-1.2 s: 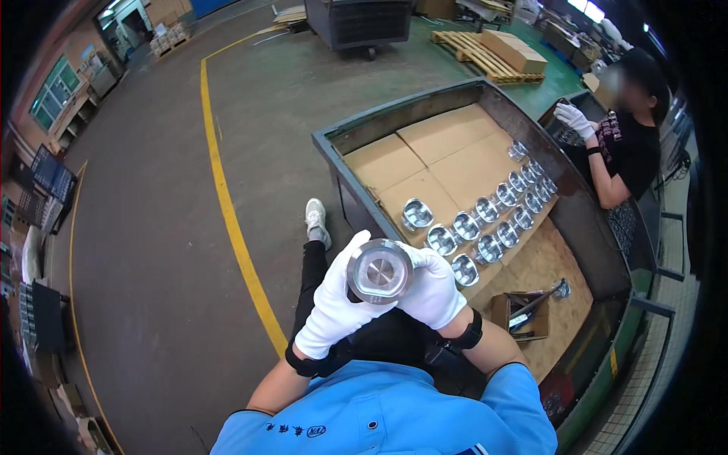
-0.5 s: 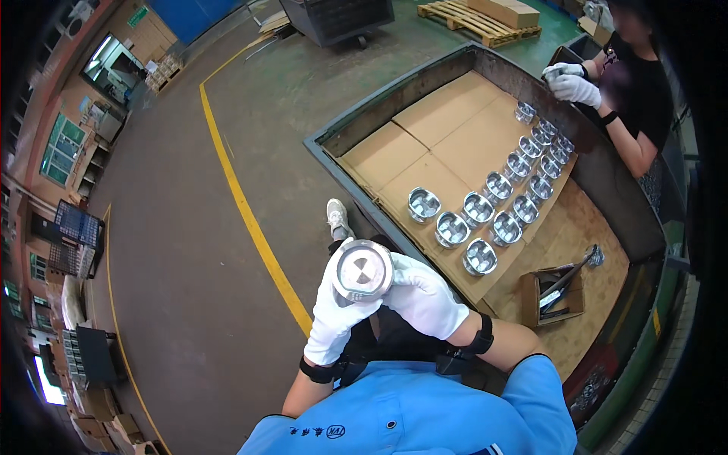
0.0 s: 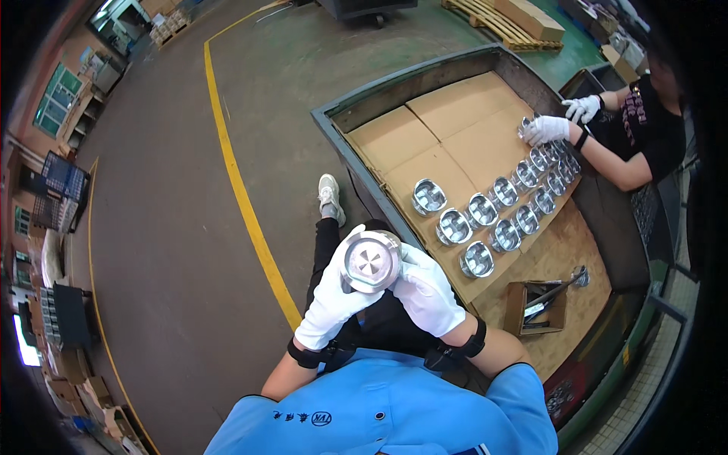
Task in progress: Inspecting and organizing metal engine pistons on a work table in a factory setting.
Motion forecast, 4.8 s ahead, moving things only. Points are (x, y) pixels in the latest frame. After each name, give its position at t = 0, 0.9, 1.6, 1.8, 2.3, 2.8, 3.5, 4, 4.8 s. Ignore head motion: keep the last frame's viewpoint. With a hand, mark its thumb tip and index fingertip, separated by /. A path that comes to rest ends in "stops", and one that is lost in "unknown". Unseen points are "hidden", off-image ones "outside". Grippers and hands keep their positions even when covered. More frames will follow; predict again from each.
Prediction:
shiny metal engine piston: (370, 262) (340, 277) (341, 278) (345, 277) (355, 278) (361, 284) (355, 285) (358, 276) (354, 274)
left hand: (384, 292)/(361, 230) (322, 247)/(361, 239) (313, 251)/(352, 239) (315, 253)/(351, 239) (296, 268)/(343, 235) (387, 325)/(340, 246) (387, 306)/(343, 247) (368, 295)/(332, 238) (325, 295)/(340, 233)
right hand: (391, 271)/(374, 251) (366, 290)/(364, 254) (345, 299)/(355, 240) (358, 295)/(361, 239) (376, 287)/(370, 239) (369, 285)/(374, 246) (364, 294)/(357, 252) (370, 293)/(368, 254) (371, 290)/(369, 240)

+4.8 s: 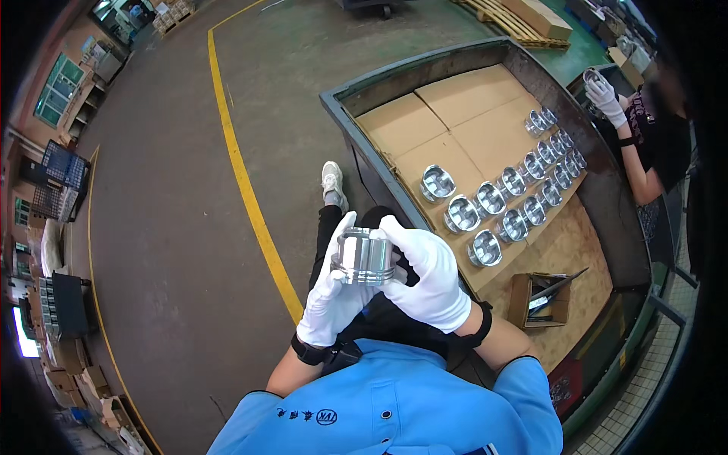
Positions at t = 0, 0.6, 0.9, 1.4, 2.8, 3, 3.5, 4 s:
shiny metal engine piston: (365, 256) (364, 252) (363, 253) (373, 257) (345, 259) (345, 260) (357, 265) (356, 269)
left hand: (336, 276)/(350, 215) (361, 270)/(338, 214) (380, 284)/(336, 216) (381, 291)/(338, 221) (306, 274)/(360, 229) (320, 281)/(349, 225) (331, 297)/(326, 219) (334, 303)/(328, 231)
right hand: (382, 274)/(383, 219) (380, 269)/(384, 210) (381, 270)/(380, 215) (378, 279)/(389, 243) (361, 304)/(372, 249) (362, 296)/(374, 239) (372, 287)/(378, 226) (371, 288)/(379, 223)

